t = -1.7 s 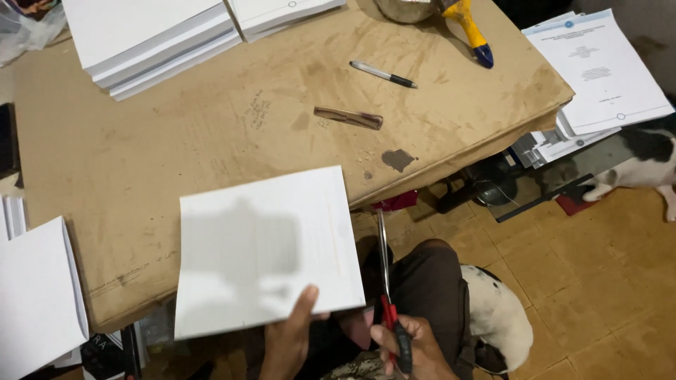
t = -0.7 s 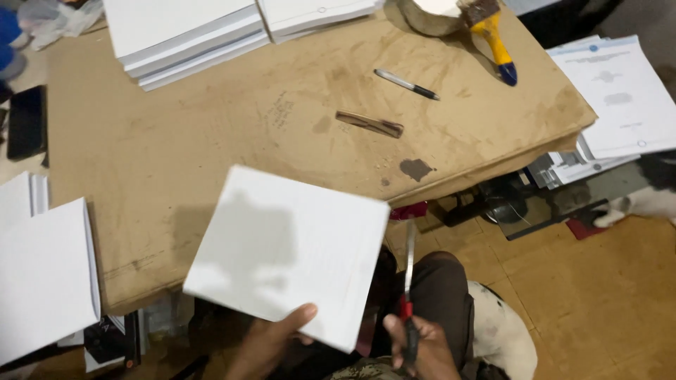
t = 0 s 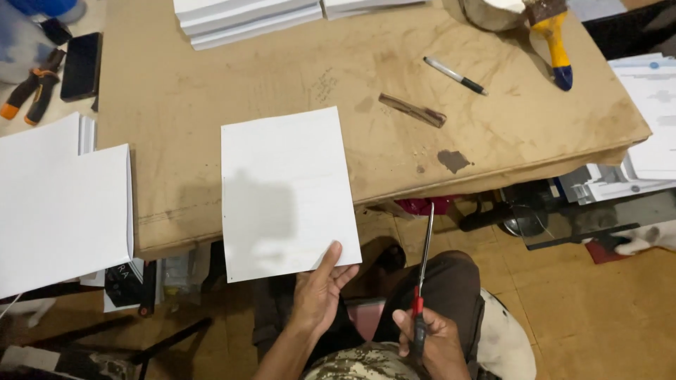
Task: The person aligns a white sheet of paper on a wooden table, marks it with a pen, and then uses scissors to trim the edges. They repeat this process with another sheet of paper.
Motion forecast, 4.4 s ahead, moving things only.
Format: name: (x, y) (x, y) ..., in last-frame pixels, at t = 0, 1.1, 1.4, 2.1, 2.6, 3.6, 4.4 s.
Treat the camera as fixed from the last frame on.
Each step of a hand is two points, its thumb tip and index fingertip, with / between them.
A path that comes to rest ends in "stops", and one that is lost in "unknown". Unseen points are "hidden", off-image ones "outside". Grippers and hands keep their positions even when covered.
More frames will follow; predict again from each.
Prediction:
white paper booklet with small holes along one edge: (287, 194) (298, 198) (298, 198) (297, 199) (299, 203) (304, 220) (307, 239)
red and black handled scissors: (418, 294) (388, 310) (386, 309) (386, 314) (388, 313) (390, 321) (388, 330)
left hand: (339, 246)/(340, 241) (359, 258)/(354, 253) (360, 258)/(354, 254) (358, 258)/(347, 250) (334, 258)/(331, 253) (339, 275)/(332, 267) (343, 295)/(317, 277)
right hand: (395, 311)/(410, 329) (388, 337)/(380, 355) (384, 335)/(378, 355) (374, 344)/(396, 358) (386, 340)/(395, 367) (385, 346)/(395, 361) (365, 338)/(371, 350)

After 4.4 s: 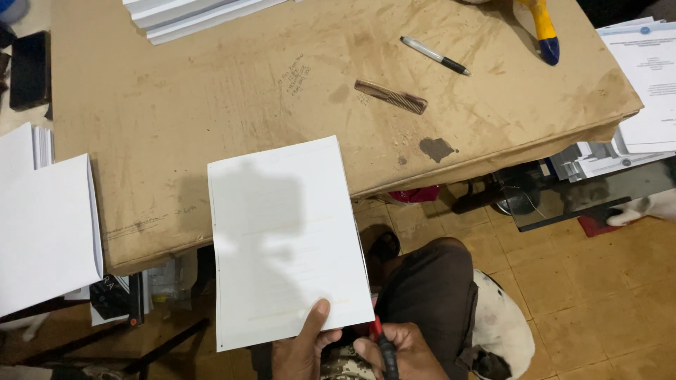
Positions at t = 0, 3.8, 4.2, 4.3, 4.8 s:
white paper booklet with small holes along one edge: (286, 243) hidden (257, 246) (254, 208) (248, 183)
red and black handled scissors: (378, 329) (369, 320) (410, 280) (412, 283) (413, 285)
right hand: (355, 339)/(361, 351) (346, 325)/(344, 324) (389, 297)/(400, 318) (390, 298)/(399, 319) (390, 303)/(401, 318)

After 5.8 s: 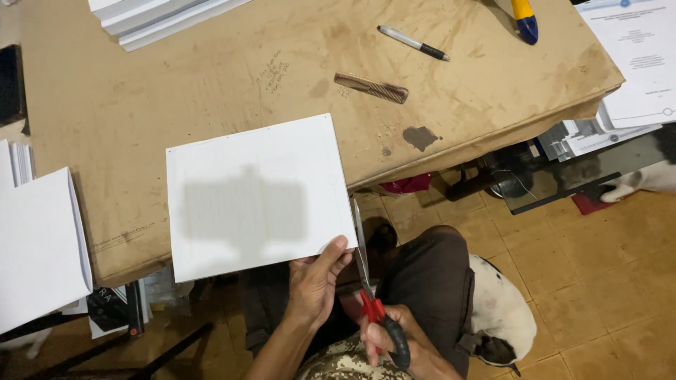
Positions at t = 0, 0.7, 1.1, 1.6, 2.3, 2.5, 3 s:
white paper booklet with small holes along one edge: (258, 197) (257, 196) (258, 197) (258, 197) (270, 239) stops
red and black handled scissors: (370, 296) (368, 294) (369, 296) (384, 297) (376, 300) (376, 302) (381, 297)
left hand: (343, 242)/(338, 233) (343, 241)/(338, 231) (344, 239)/(338, 234) (304, 235)/(299, 228) (315, 276)/(289, 258) stops
right hand: (367, 320)/(360, 338) (358, 320)/(359, 335) (354, 322)/(371, 338) (376, 324)/(389, 343) (361, 314)/(356, 325) (359, 319)/(362, 324) (369, 329)/(384, 343)

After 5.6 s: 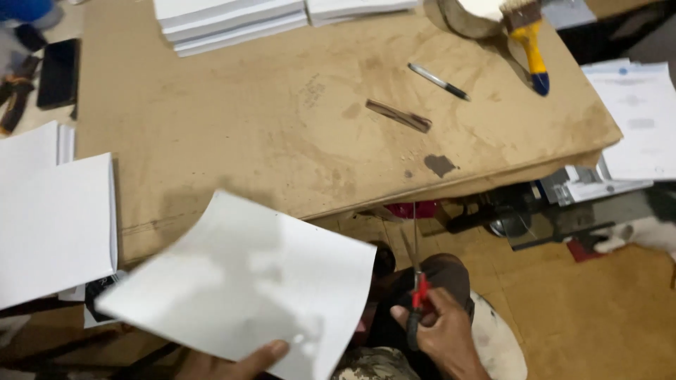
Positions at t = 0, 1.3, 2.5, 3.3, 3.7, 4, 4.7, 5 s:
white paper booklet with small holes along one edge: (254, 293) (40, 156) (91, 265) (91, 265) (91, 265) (91, 265) (91, 265) hidden
red and black handled scissors: (419, 281) (506, 113) hidden (491, 117) stops
folded white paper sheet: (44, 229) (44, 229) (46, 221) (75, 57) (250, 60) (361, 22) (300, 126) (293, 137)
left hand: (280, 346)/(243, 317) (163, 201)/(158, 180) (88, 275)/(58, 223) outside (21, 240)/outside (213, 247)/(165, 183) (220, 246)/(183, 203) (215, 243)/(189, 216)
right hand: (396, 307)/(413, 311) (507, 145)/(521, 132) (377, 168)/(377, 172) (229, 210)/(245, 125) (325, 184)/(320, 148) (447, 83)/(465, 130) (327, 142)/(339, 124) (319, 147)/(329, 131)

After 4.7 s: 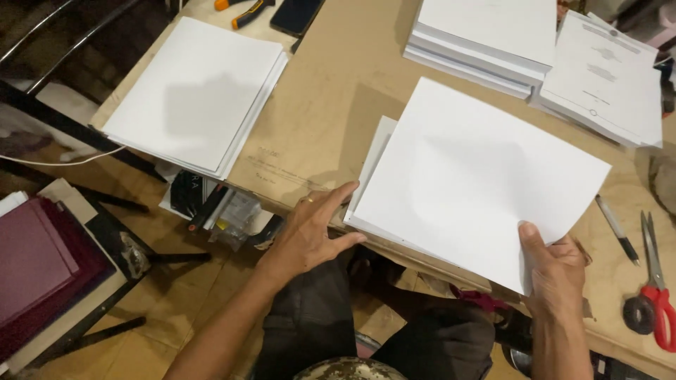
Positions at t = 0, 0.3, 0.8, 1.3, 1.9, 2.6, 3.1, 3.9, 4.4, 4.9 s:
folded white paper sheet: (475, 182) (460, 186) (453, 186) (451, 187) (453, 190) (442, 191) (435, 193) (439, 193) (441, 193) (434, 192)
left hand: (361, 241)/(355, 185) (362, 237)/(362, 203) (359, 233)/(355, 215) (357, 231)/(353, 211) (357, 232)/(353, 215) (357, 228)/(357, 219) (358, 229)/(360, 220) (359, 232)/(362, 222) (358, 239)/(366, 229) (415, 249)/(434, 254)
right hand: (522, 226)/(531, 213) (504, 221)/(512, 209) (496, 217)/(503, 200) (498, 217)/(503, 203) (494, 216)/(503, 206) (515, 229)/(533, 210) (510, 237)/(520, 223) (501, 285)/(505, 271) (505, 285)/(507, 276) (489, 282)/(483, 268)

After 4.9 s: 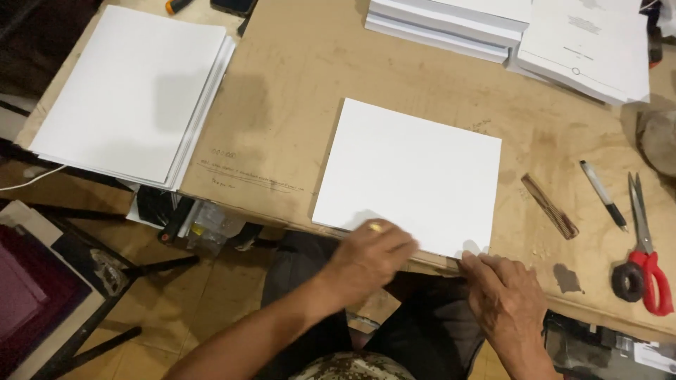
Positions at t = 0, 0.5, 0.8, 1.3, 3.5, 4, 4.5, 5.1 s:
brown comb: (549, 206) (549, 206) (549, 206) (549, 206) hidden outside (336, 214) (454, 252)
left hand: (392, 243)/(413, 248) (318, 222)/(318, 221) (333, 230)/(334, 223) (337, 234)/(334, 226) unknown
right hand: (474, 268)/(466, 255) (444, 267)/(426, 259) (375, 248)/(368, 237) (553, 247)/(539, 266) unknown

